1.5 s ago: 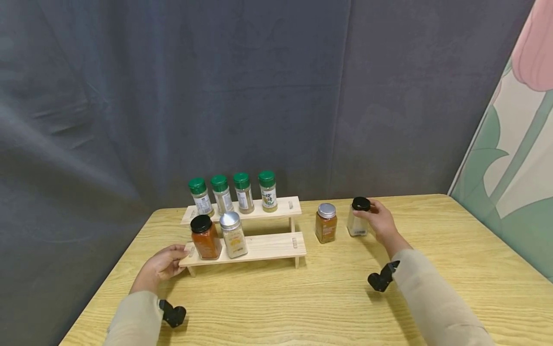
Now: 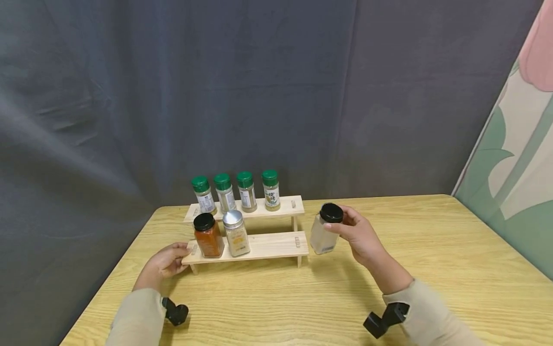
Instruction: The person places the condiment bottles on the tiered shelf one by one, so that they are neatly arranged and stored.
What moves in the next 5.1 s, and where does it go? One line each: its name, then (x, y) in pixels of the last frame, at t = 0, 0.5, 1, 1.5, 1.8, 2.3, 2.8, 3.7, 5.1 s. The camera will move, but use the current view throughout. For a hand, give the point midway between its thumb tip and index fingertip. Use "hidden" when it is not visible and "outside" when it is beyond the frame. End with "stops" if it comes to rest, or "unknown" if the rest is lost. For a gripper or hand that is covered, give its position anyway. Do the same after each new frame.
black-lidded jar of white seasoning: (326, 230) (303, 235) (287, 234) (276, 234) (271, 234) (264, 233) stops
right hand: (333, 218) (309, 223) (293, 222) (280, 222) (274, 222) (267, 223) (265, 223) (279, 220) (337, 212)

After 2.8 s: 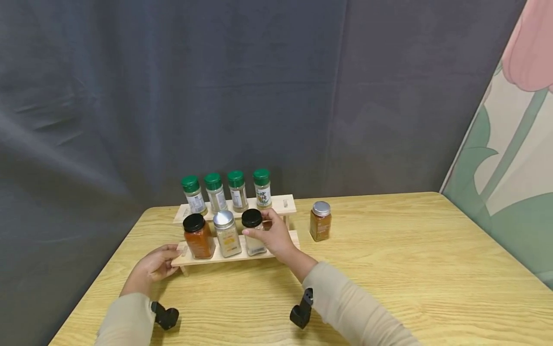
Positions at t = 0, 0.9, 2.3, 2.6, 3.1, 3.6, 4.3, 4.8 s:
silver-lidded jar of brown spice: (321, 221) (321, 221) (320, 222) (320, 222) (319, 222) (318, 221) (315, 221) (294, 228)
right hand: (257, 223) (271, 220) (329, 210) (326, 212) (325, 212) (324, 209) (320, 209) (298, 216)

